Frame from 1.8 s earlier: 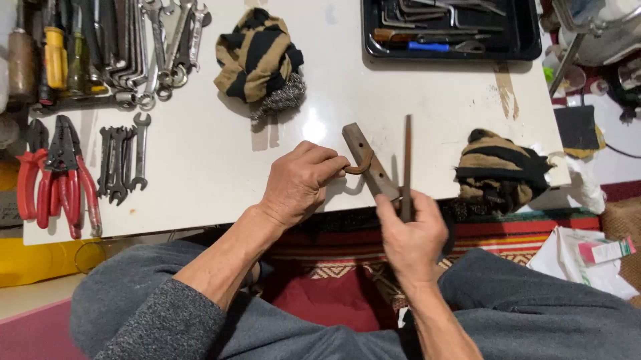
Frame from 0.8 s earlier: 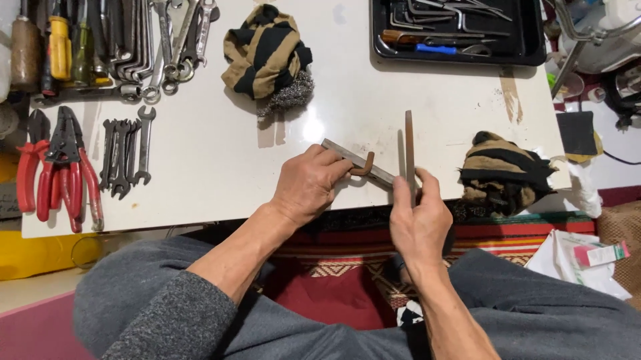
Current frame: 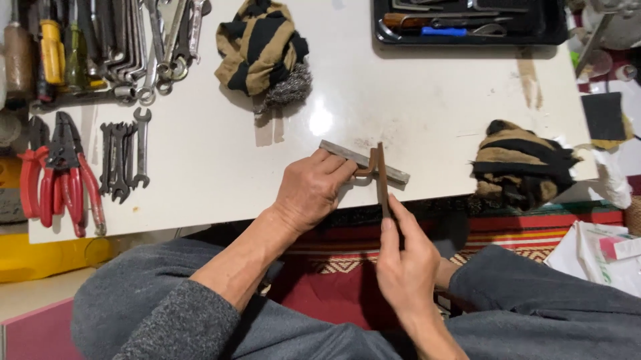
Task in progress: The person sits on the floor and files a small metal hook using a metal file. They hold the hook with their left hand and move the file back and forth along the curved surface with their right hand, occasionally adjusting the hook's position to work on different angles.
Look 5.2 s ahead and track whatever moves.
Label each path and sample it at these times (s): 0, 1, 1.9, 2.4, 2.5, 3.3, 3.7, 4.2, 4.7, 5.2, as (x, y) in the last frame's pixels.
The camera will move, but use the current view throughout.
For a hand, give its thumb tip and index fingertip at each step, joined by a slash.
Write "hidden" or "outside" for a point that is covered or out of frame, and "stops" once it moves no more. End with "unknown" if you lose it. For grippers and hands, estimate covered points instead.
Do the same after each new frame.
rusty flat metal file: (384, 188) (376, 190) (382, 207) (377, 196) (376, 185) (378, 174) (379, 179) (376, 192) stops
left hand: (345, 178)/(355, 164) (348, 170)/(353, 170) (345, 178)/(354, 165) (345, 177)/(354, 166) (346, 177)/(353, 166) (347, 179)/(353, 166) (346, 180)/(354, 166) (347, 181)/(354, 168) (345, 174)/(350, 175) (346, 174)/(349, 178)
right hand: (387, 226)/(391, 198) (378, 227)/(378, 203) (383, 251)/(392, 225) (378, 241)/(383, 215) (379, 224)/(383, 198) (380, 214)/(385, 188) (381, 217)/(387, 191) (378, 231)/(385, 204) (380, 232)/(382, 207) (378, 230)/(379, 204)

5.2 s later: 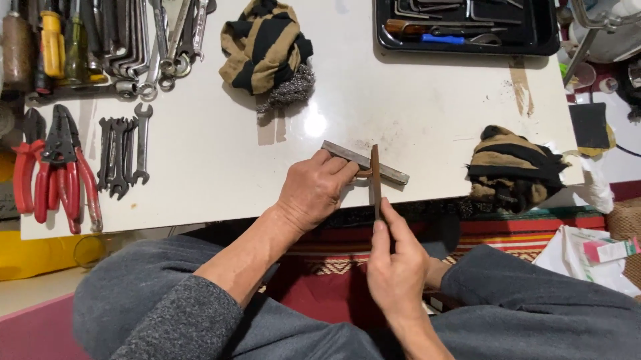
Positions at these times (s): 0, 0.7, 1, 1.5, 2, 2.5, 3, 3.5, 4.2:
rusty flat metal file: (377, 189) (380, 163) (385, 184) (377, 180) (377, 167) (375, 152) (383, 196) (381, 194) (375, 167)
right hand: (377, 227)/(379, 201) (385, 199)/(387, 173) (385, 225)/(392, 200) (380, 216)/(382, 194) (379, 199)/(380, 178) (379, 183)/(384, 161) (389, 236)/(389, 208) (381, 226)/(385, 204) (376, 201)/(378, 177)

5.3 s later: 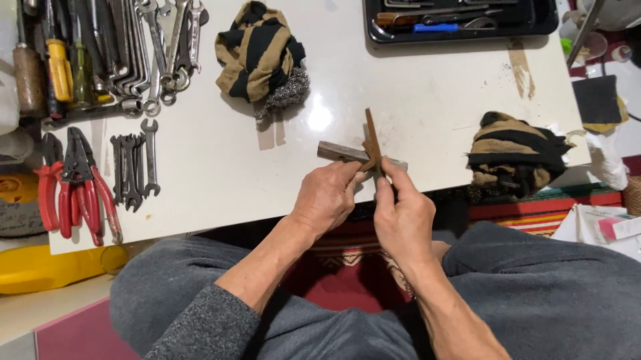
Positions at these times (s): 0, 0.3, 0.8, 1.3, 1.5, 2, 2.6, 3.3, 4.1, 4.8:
rusty flat metal file: (376, 150) (377, 155) (377, 160) (378, 164) (374, 150) (375, 161) (385, 168) (396, 178) (404, 180) (400, 177)
right hand: (385, 181)/(383, 158) (381, 186)/(380, 165) (386, 190)/(384, 167) (383, 199)/(382, 174) (381, 182)/(379, 159) (385, 195)/(381, 172) (395, 203)/(392, 178) (406, 217)/(405, 187) (411, 226)/(419, 197) (412, 215)/(413, 191)

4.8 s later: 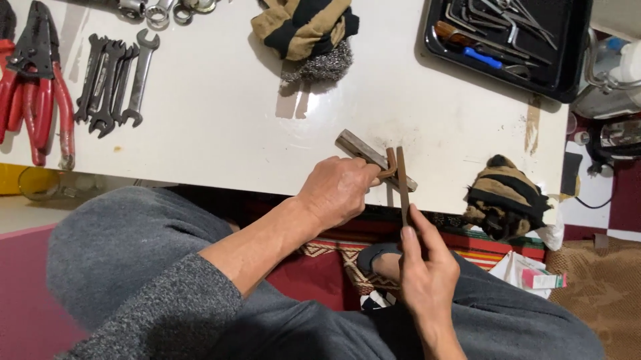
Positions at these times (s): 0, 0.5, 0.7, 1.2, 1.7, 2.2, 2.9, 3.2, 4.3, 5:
rusty flat metal file: (404, 190) (403, 179) (398, 165) (420, 182) (402, 190) (413, 170) (410, 180) (406, 188) (399, 180) (384, 191)
rusty L-shaped metal hook (hex key): (386, 173) (386, 175) (386, 176) (383, 166) (372, 163) (366, 157) (362, 165) (368, 160) (365, 161) (362, 162)
left hand: (367, 174)/(367, 185) (371, 177)/(369, 185) (370, 180)/(368, 185) (371, 175)/(374, 181) (360, 175)/(366, 181) (353, 166)/(357, 173) (351, 173)/(367, 173) (358, 167)/(358, 180) (352, 170)/(348, 174) (352, 173)/(342, 178)
right hand: (404, 230)/(410, 208) (411, 219)/(414, 197) (404, 200)/(407, 179) (419, 227)/(426, 202) (401, 233)/(410, 207) (392, 202)/(409, 193) (406, 224)/(410, 207) (400, 231)/(410, 210) (412, 217)/(425, 199) (384, 234)/(392, 212)

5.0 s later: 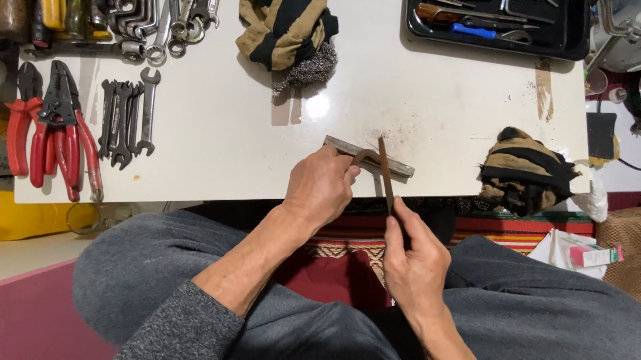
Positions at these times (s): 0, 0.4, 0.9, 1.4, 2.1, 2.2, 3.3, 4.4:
rusty flat metal file: (387, 180) (387, 176) (384, 159) (386, 162) (386, 149) (387, 160) (406, 160) (388, 158)
right hand: (393, 223)/(398, 200) (391, 218)/(397, 196) (391, 195)/(392, 176) (393, 200)/(393, 180) (393, 189)/(392, 169) (393, 199)/(395, 180) (409, 205)/(413, 179) (399, 197)/(399, 176)

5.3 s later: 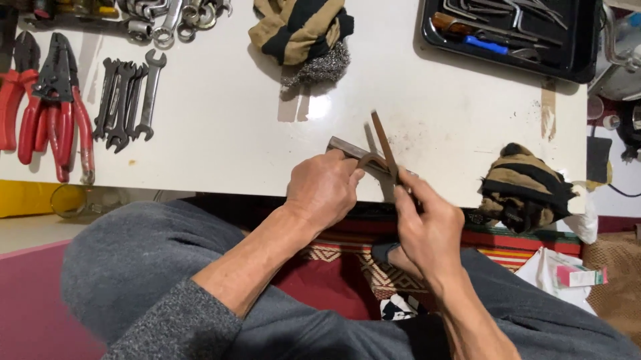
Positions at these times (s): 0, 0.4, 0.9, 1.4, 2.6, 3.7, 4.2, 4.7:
rusty flat metal file: (388, 153) (378, 145) (379, 152) (389, 160) (403, 170) (384, 162) (389, 160) (417, 169)
left hand: (357, 171)/(346, 182) (359, 170)/(346, 180) (359, 168)/(344, 181) (362, 167)/(349, 182) (363, 167)/(351, 180) (365, 166)/(352, 174) (365, 168)/(353, 180) (371, 182)/(370, 179)
right hand: (397, 189)/(398, 166) (388, 184)/(388, 161) (397, 196)/(394, 165) (411, 202)/(408, 175) (412, 215)/(415, 192) (403, 203)/(398, 180) (409, 200)/(408, 172) (421, 220)/(430, 191)

